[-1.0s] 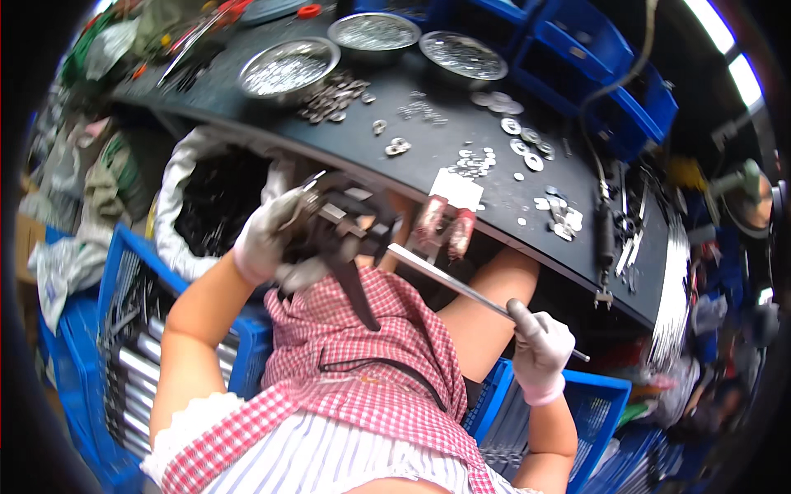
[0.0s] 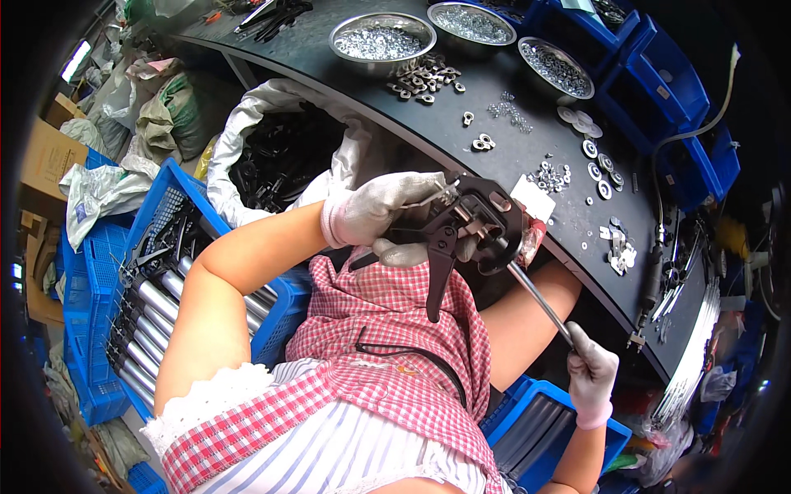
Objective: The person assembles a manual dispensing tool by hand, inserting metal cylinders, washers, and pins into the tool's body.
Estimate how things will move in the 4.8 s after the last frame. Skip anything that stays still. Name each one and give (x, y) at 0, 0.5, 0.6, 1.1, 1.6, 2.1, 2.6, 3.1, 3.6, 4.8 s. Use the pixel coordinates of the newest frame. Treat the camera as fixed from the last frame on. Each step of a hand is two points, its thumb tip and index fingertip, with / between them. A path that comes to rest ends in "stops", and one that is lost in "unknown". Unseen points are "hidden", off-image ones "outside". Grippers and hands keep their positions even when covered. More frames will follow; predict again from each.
black caulking gun body: (467, 226) (498, 286) (509, 292) (529, 282) (567, 332) outside (521, 282) (506, 255) (507, 261) (496, 253)
long steel rod: (539, 300) (443, 202) (434, 189) (421, 153) (486, 201) (583, 360) hidden hidden hidden hidden
left hand: (443, 191)/(473, 215) (499, 254)/(502, 302) (511, 256)/(512, 299) (517, 234)/(525, 278) (571, 293)/(567, 333) (649, 453)/(650, 478) (513, 262)/(532, 274) (476, 244)/(483, 255) (486, 261)/(491, 256) (476, 254)/(484, 250)
right hand: (570, 352)/(572, 323) (537, 332)/(535, 314) (532, 322)/(535, 311) (551, 311)/(556, 302) (587, 361)/(580, 358) (669, 463)/(664, 441) (554, 230)/(566, 253) (533, 236)/(536, 241) (493, 269)/(490, 261) (478, 250)/(478, 254)

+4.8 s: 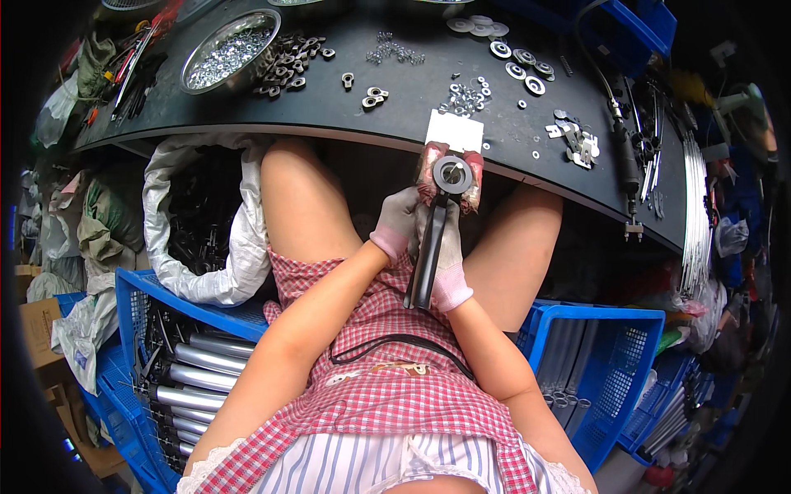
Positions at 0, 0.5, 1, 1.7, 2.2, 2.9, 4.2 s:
black caulking gun body: (444, 200) (436, 202) (369, 230) (451, 202) stops
left hand: (427, 207)/(433, 200) (422, 205)/(427, 202) (353, 187)/(360, 184) (424, 211)/(410, 238) (360, 115)/(355, 110) (343, 48)/(340, 39) outside
right hand: (423, 206)/(426, 209) (415, 228)/(434, 209) (546, 250)/(541, 248) (495, 214)/(490, 211) (543, 249)/(539, 245) (593, 270)/(592, 264) (343, 297)/(325, 285)

